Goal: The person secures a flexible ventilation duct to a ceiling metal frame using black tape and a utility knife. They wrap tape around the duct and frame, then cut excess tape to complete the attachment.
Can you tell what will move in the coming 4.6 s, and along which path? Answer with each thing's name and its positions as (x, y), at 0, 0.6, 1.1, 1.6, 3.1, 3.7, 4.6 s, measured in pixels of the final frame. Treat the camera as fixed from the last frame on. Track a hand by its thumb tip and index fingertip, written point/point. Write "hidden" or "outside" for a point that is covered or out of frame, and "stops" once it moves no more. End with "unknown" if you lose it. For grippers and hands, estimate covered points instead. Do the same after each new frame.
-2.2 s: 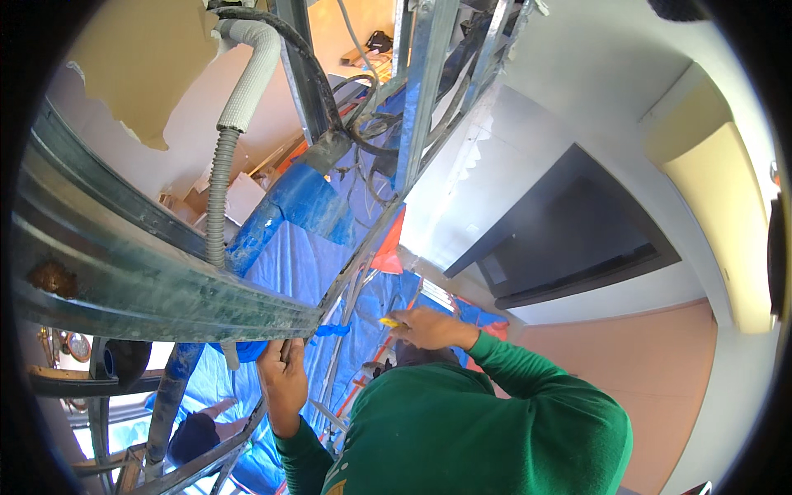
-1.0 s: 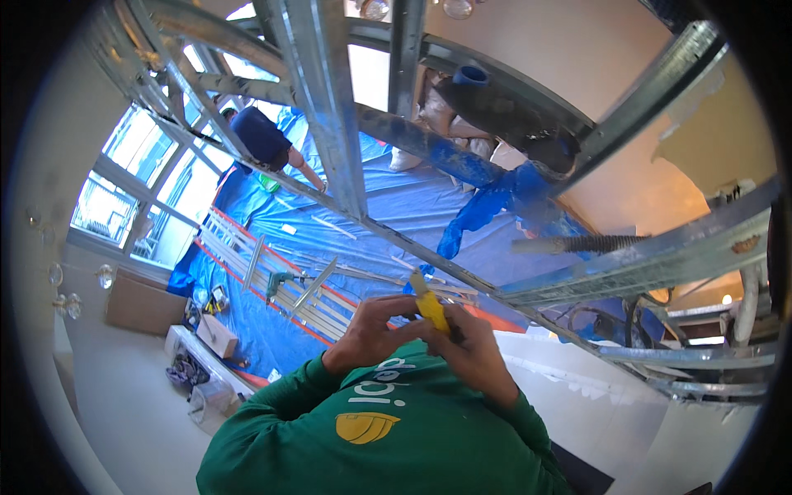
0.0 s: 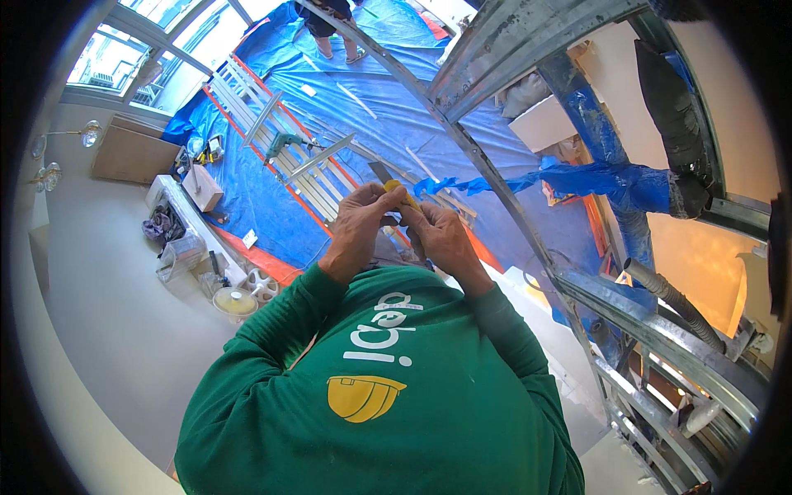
yellow utility knife: (401, 198) (418, 199) (419, 210) (456, 192) (460, 188) (311, 34) (375, 53)
left hand: (396, 192)/(397, 195) (405, 193)/(424, 184) (400, 196)/(418, 187) (423, 171)/(444, 160) (427, 204)/(440, 200) (309, 32)/(336, 43) (360, 42)/(379, 41)
right hand: (406, 209)/(405, 229) (425, 204)/(406, 212) (425, 228)/(407, 221) (483, 237)/(495, 209) (473, 217)/(488, 200) (417, 238)/(421, 226) (448, 267)/(447, 261)

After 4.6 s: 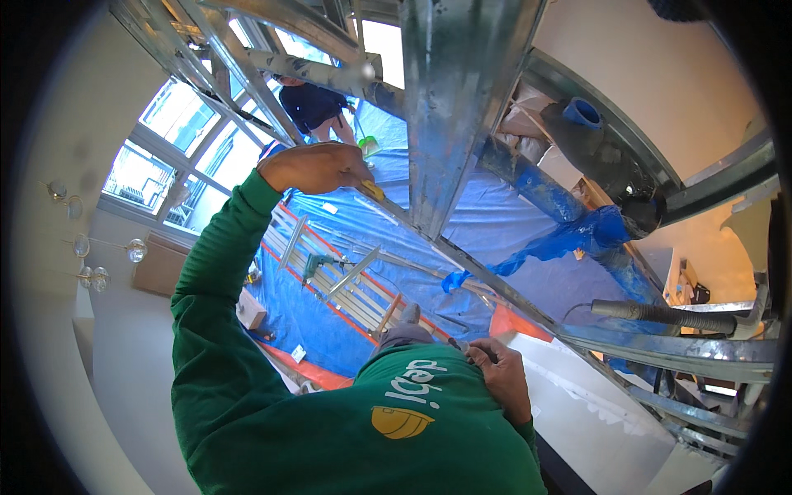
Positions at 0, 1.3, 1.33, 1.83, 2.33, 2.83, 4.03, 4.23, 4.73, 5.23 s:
yellow utility knife: (370, 189) (373, 194) (373, 193) (364, 183) (326, 144) (375, 90) (381, 79) stops
left hand: (356, 184)/(371, 178) (365, 183)/(364, 174) (364, 184)/(366, 175) (350, 172)/(351, 168) (327, 148)/(332, 144) (389, 94)/(399, 103) (315, 133)/(313, 137) (457, 263)/(464, 242) (585, 241)/(591, 235) (584, 265)/(590, 256)
right hand: (471, 350)/(471, 346) (463, 346)/(462, 341) (463, 345)/(463, 341) (457, 343)/(459, 338) (466, 354)/(468, 349) (464, 351)/(464, 345) (490, 362)/(489, 354) (521, 378)/(521, 366) (604, 387)/(612, 378) (688, 358)/(705, 355)

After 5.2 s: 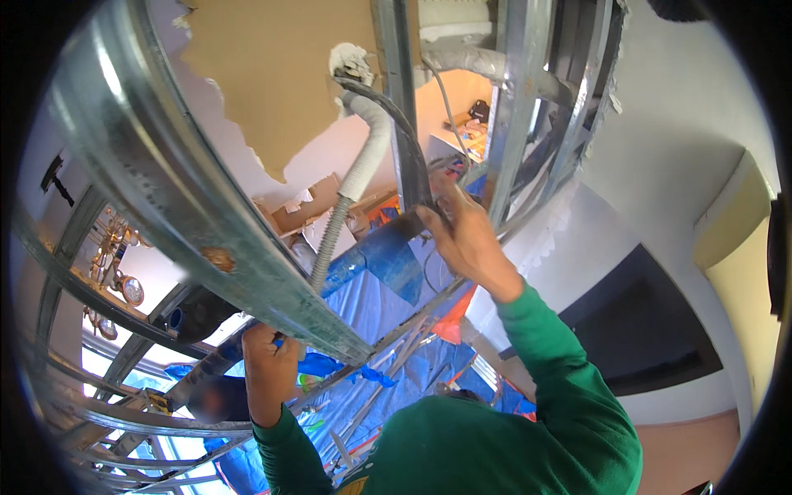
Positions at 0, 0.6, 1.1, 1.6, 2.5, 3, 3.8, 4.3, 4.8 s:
left hand: (294, 335)/(291, 325) (302, 322)/(296, 306) (278, 359)/(292, 362) (423, 396)/(427, 391) (349, 237)/(357, 227) (356, 251)/(359, 242) (354, 260)/(374, 252) (361, 258)/(382, 260) (391, 264)/(400, 263)
right hand: (426, 210)/(435, 179) (417, 177)/(424, 165) (525, 229)/(521, 226) (435, 194)/(427, 192) (427, 230)/(429, 200) (440, 220)/(431, 204) (436, 224)/(423, 227) (486, 219)/(491, 207) (502, 227)/(499, 222)

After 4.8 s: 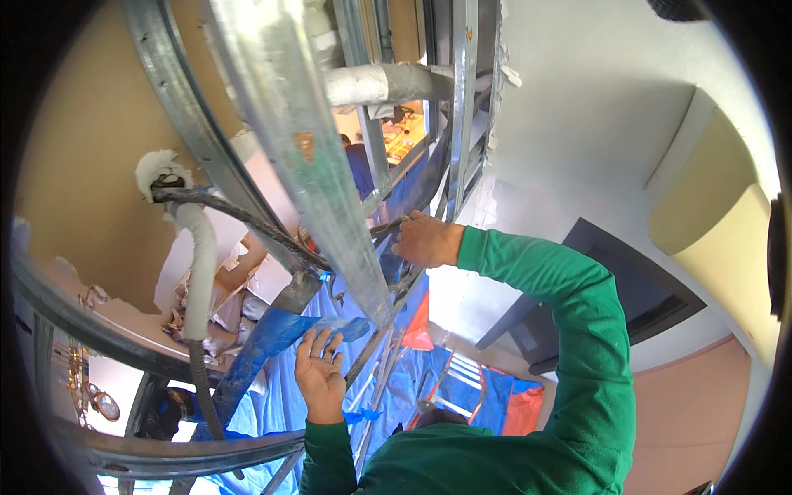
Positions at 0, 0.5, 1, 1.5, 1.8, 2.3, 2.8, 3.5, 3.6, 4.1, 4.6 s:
left hand: (303, 337)/(315, 330) (317, 328)/(324, 321) (331, 328)/(333, 317) (349, 324)/(346, 311) (354, 323)/(349, 309) (352, 313)/(356, 304) (358, 314)/(365, 310) (374, 317)/(376, 314) (372, 316)/(375, 313) (353, 224)/(359, 219) (420, 186)/(415, 182)
right hand: (414, 254)/(410, 249) (423, 245)/(399, 233) (425, 227)/(401, 202) (411, 252)/(394, 233) (414, 252)/(405, 235) (416, 246)/(404, 228) (417, 252)/(403, 233) (421, 262)/(413, 247) (421, 262)/(414, 246) (412, 275)/(400, 249) (428, 232)/(437, 216)

